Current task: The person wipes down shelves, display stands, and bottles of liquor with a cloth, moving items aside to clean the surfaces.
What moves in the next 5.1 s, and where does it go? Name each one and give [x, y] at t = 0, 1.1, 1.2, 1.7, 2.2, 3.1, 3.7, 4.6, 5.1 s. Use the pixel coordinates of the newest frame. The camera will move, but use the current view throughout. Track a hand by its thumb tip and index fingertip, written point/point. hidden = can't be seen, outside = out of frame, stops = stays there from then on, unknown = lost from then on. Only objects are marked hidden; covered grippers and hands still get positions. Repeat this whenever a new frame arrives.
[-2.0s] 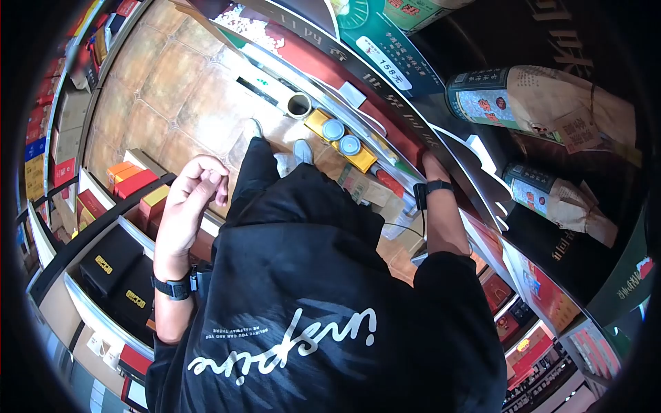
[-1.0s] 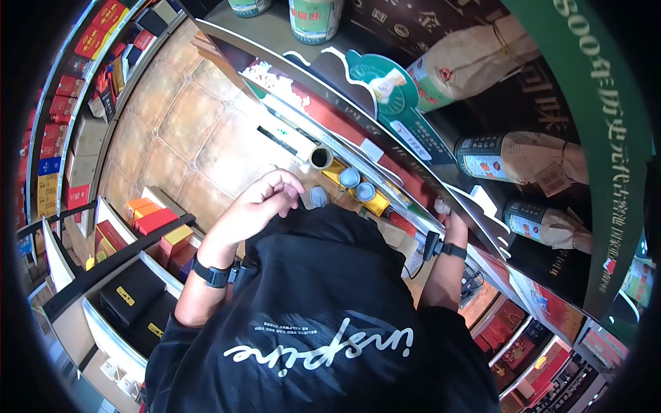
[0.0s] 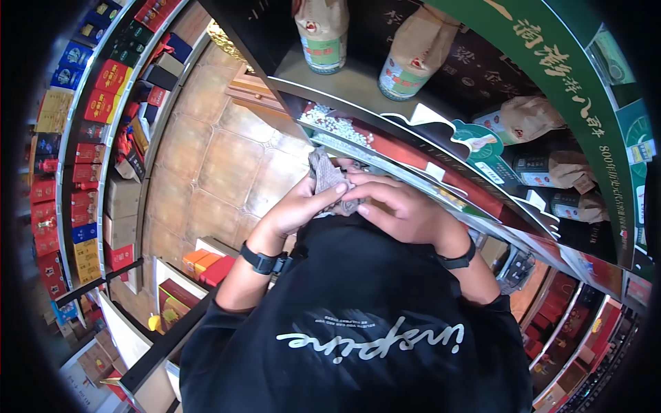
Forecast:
grey cleaning cloth: [330, 184] [255, 75] [257, 85] [279, 115] [318, 161] [376, 243] [445, 302] [482, 271] [486, 264]
left hand: [335, 181]/[345, 162] [257, 78]/[243, 61] [258, 93]/[250, 72] [282, 116]/[281, 110] [322, 149]/[328, 152] [383, 240]/[385, 235] [448, 302]/[448, 297] [492, 265]/[487, 265] [493, 259]/[491, 258]
right hand: [363, 210]/[353, 194] [410, 206]/[406, 199] [409, 207]/[405, 200] [406, 213]/[404, 206] [395, 249]/[395, 243] [432, 302]/[431, 294] [467, 333]/[464, 328] [489, 323]/[487, 318] [491, 320]/[489, 314]

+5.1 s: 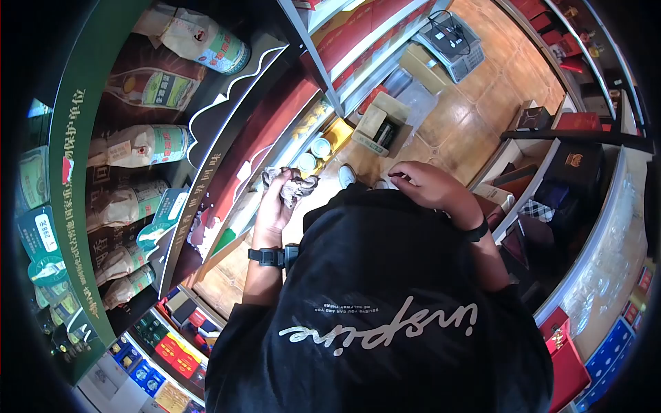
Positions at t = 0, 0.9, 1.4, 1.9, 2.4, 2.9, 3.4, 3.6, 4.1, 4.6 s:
grey cleaning cloth: [291, 185] [301, 166] [327, 154] [329, 133] [292, 128] [338, 97] hidden hidden outside outside
left hand: [286, 174]/[291, 171] [309, 162]/[309, 150] [335, 151]/[331, 148] [316, 120]/[340, 113] [286, 139]/[292, 121] [334, 118]/[332, 108] [325, 145]/[320, 155] [276, 167]/[307, 182] [268, 166]/[299, 189] [270, 178]/[304, 205]
right hand: [396, 182]/[392, 175] [407, 189]/[408, 181] [401, 191]/[403, 183] [324, 150]/[332, 111] [294, 151]/[291, 111] [356, 108]/[344, 76] unknown

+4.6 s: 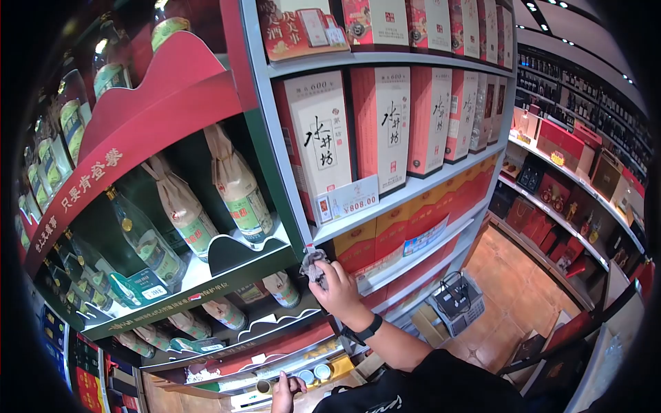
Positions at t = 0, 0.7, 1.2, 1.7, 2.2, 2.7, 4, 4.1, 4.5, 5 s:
grey cleaning cloth: [314, 266] [313, 263] [325, 289] [327, 281] [319, 272] [329, 289] [358, 337] [365, 341] [377, 349] [405, 359]
left hand: [281, 371]/[292, 390] [286, 372]/[293, 384] [292, 373]/[298, 380] [296, 374]/[303, 377] [303, 375]/[306, 380] [306, 378]/[301, 386] [322, 404]/[317, 403] [329, 410]/[330, 404] outside/[329, 408] outside/[343, 403]
right hand: [313, 283]/[318, 263] [309, 276]/[317, 258] [322, 295]/[328, 283] [324, 288]/[330, 277] [317, 282]/[325, 268] [324, 299]/[330, 287] [353, 337]/[355, 331] [361, 342]/[363, 335] [374, 351]/[378, 345] [404, 355]/[406, 349]

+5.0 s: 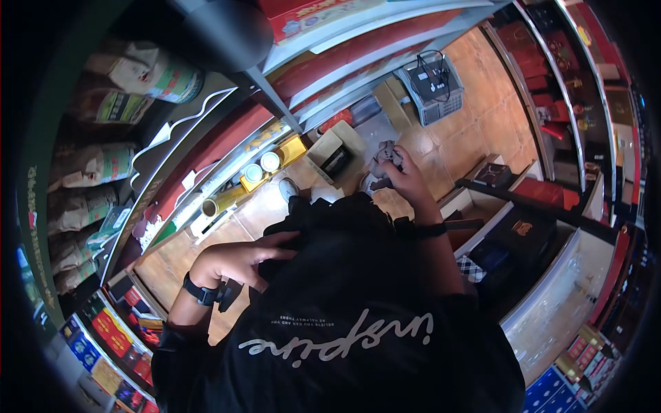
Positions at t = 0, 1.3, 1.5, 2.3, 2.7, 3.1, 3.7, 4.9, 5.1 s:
grey cleaning cloth: [383, 165] [260, 77] [254, 61] [270, 64] [287, 58] [291, 124] [351, 189] [408, 204] [394, 206]
left hand: [264, 291]/[300, 257] [259, 275]/[270, 258] [257, 267]/[269, 251] [270, 253]/[279, 239] [266, 247]/[275, 231] [259, 204]/[260, 184] [332, 186]/[330, 174] [382, 234]/[390, 224] [374, 212]/[382, 197]
right hand: [382, 160]/[383, 148] [260, 97]/[263, 73] [257, 86]/[262, 62] [277, 78]/[287, 63] [292, 74]/[299, 60] [293, 141]/[288, 120] [378, 205]/[375, 175] [428, 191]/[423, 181] [421, 220]/[408, 210]

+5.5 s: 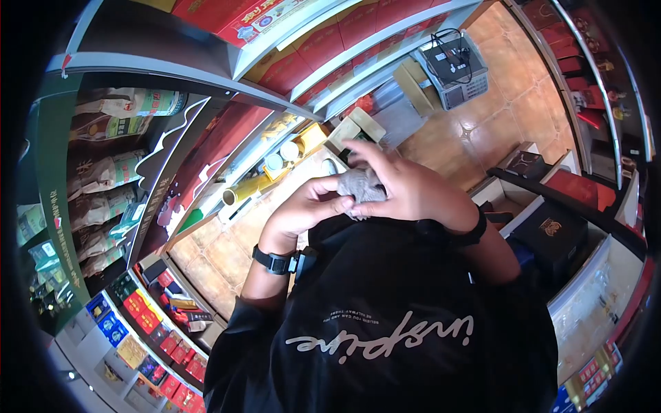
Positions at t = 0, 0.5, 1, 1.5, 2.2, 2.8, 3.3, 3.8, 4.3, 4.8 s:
grey cleaning cloth: [359, 190] [284, 172] [309, 131] [292, 117] [322, 121] [316, 119] [310, 115] [297, 110] [345, 133] [411, 188]
left hand: [346, 198]/[361, 188] [284, 196]/[284, 171] [259, 217]/[263, 207] [310, 246]/[312, 242] [325, 231]/[319, 224] [323, 228]/[309, 216] [324, 228]/[306, 211] [324, 225]/[304, 206] [326, 209]/[318, 194] [379, 161]/[394, 168]
right hand: [358, 211]/[349, 154] [287, 186]/[276, 166] [303, 131]/[307, 133] [290, 121]/[294, 118] [319, 121]/[321, 126] [313, 118]/[315, 122] [306, 117]/[310, 118] [294, 117]/[298, 113] [348, 140]/[345, 128] [412, 213]/[428, 182]

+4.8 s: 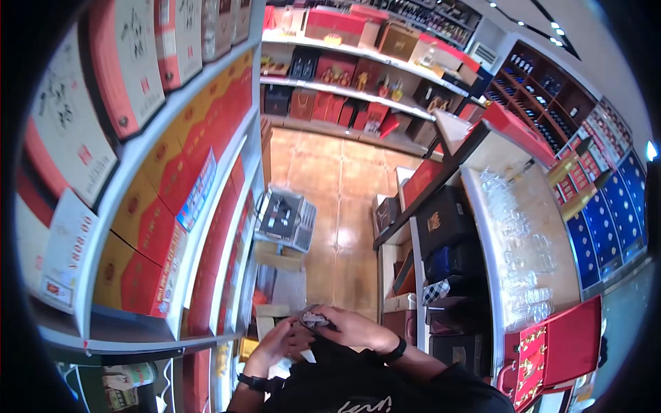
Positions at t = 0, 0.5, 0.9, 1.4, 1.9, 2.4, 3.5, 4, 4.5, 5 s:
grey cleaning cloth: [313, 321] [306, 349] [293, 357] [329, 325] [325, 323] [338, 328] [343, 327] [335, 336] [332, 340] [371, 323]
left hand: [286, 325]/[300, 321] [313, 355]/[317, 341] [296, 360]/[298, 350] [301, 336]/[306, 336] [291, 322]/[299, 325] [293, 331]/[304, 333] [320, 347]/[314, 341] [315, 340]/[313, 333] [317, 345]/[314, 336] [355, 325]/[352, 318]
right hand: [322, 331]/[313, 311] [324, 362]/[316, 339] [316, 358]/[303, 348] [361, 321]/[346, 312] [365, 310]/[355, 304] [353, 308]/[343, 310] [374, 289]/[362, 303] [361, 304]/[352, 318] [356, 310]/[345, 320] [384, 296]/[385, 309]

